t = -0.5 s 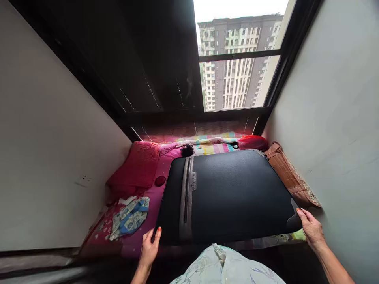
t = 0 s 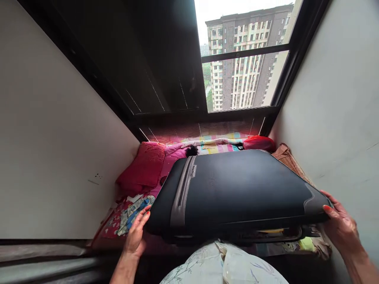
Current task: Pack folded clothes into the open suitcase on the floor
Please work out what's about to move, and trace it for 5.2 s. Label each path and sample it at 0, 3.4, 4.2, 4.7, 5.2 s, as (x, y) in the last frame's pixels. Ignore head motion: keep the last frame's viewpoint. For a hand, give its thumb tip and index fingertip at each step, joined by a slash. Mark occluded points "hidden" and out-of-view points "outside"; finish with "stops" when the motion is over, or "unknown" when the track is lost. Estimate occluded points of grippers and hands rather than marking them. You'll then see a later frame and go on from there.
black suitcase with pink lining: (237, 193) (218, 151) stops
folded yellow and white cloth: hidden (210, 197) (209, 200) (119, 209) (114, 220)
left hand: (150, 212)/(150, 206) (172, 189)/(192, 191) (175, 205)/(183, 196) (70, 228)/(86, 222) (138, 203)/(138, 201)
right hand: (324, 206)/(321, 191) (175, 241)/(167, 225) (189, 211)/(174, 193) (172, 205)/(168, 193) (208, 210)/(211, 200)

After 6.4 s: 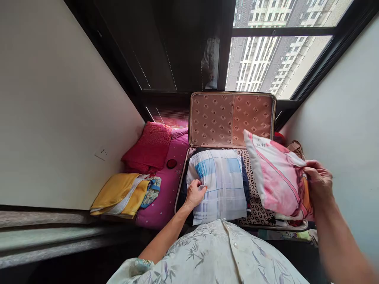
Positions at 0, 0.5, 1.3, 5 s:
pink cartoon girl pillow: (277, 177) (215, 182) hidden (141, 145)
blue and white plaid pillow: (218, 185) (231, 164) hidden hidden
left hand: (206, 187)/(202, 186) (187, 180)/(205, 178) unknown
right hand: (300, 168)/(301, 167) (225, 184)/(226, 185) (220, 183)/(227, 180) unknown

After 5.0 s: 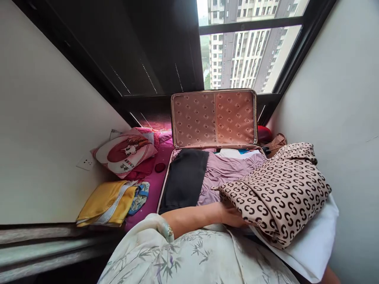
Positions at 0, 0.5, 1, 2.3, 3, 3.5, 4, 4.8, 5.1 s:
white and navy jacket with striped hem: hidden hidden (93, 208) (109, 203) stops
beige garment with black monogram pattern: hidden hidden (68, 273) (147, 201) (147, 201) (147, 201) (147, 201) (147, 201) hidden
folded black garment: (185, 180) (185, 180) (185, 180) (189, 183) (189, 183) (95, 229) (79, 219) (152, 193) (152, 193)

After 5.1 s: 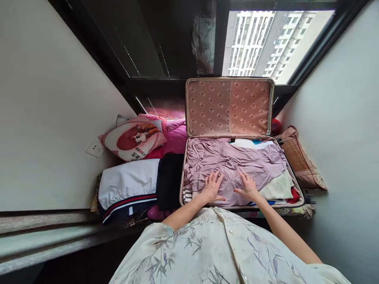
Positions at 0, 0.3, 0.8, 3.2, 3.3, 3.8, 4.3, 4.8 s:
wrinkled mauve garment: (231, 168) (231, 170) (229, 171) (155, 138) (158, 148) (166, 154) stops
pink bamboo-print garment: hidden hidden hidden (216, 189) (216, 189) (216, 189) (216, 189) (218, 197)
left hand: (222, 200)/(223, 175) (218, 195)/(219, 176) (214, 196)/(214, 183) (150, 144)/(144, 137) (157, 161)/(152, 149) (175, 181)/(173, 174) (204, 187)/(206, 174) (206, 201)/(209, 199)
right hand: (237, 188)/(238, 171) (263, 164)/(266, 156) (249, 163)/(250, 148) (223, 187)/(222, 184) (226, 190)/(226, 188) (245, 187)/(246, 185) (232, 185)/(227, 174) (238, 190)/(234, 191)

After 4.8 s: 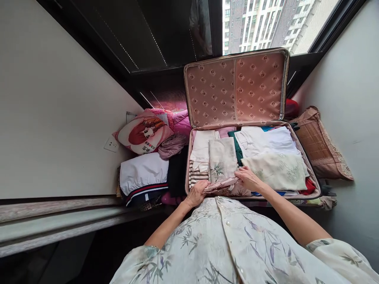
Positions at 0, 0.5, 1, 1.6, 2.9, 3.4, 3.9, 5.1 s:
pink bamboo-print garment: (222, 187) (222, 164) (219, 160) (218, 158) hidden hidden hidden hidden
folded cream garment: (277, 172) (277, 172) (277, 172) (273, 174) (218, 163) (220, 161) (220, 161) hidden
folded off-white shirt: (253, 143) (253, 143) (253, 143) (253, 143) (253, 143) (256, 149) (259, 147) (220, 163)
left hand: (209, 191)/(212, 189) (222, 172)/(218, 171) (215, 178)/(213, 170) (251, 169)/(253, 166) (207, 185)/(205, 178) (219, 182)/(220, 180) (220, 182)/(220, 179) (211, 181)/(205, 173)
right hand: (242, 181)/(238, 182) (220, 140)/(214, 141) (264, 155)/(259, 145) (287, 167)/(284, 164) (232, 137)/(231, 128) (258, 144)/(264, 141) (254, 143)/(253, 137) (233, 163)/(235, 152)

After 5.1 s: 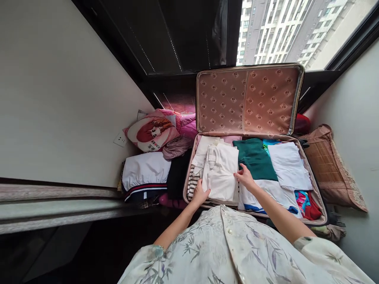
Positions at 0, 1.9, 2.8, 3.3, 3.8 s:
folded off-white shirt: (221, 171) (209, 162) (209, 162) (209, 162) hidden
folded bright white garment: (290, 166) (226, 174) (225, 175) hidden hidden
white shirt with blue trim: (269, 197) (269, 197) (264, 197) (228, 163) (219, 172)
left hand: (210, 189)/(205, 179) (218, 186)/(207, 176) (216, 185)/(206, 177) (213, 182)/(208, 176) (211, 175)/(210, 174)
right hand: (235, 173)/(238, 162) (232, 171)/(231, 166) (272, 195)/(265, 192) (236, 161)/(242, 156) (233, 165)/(236, 167)

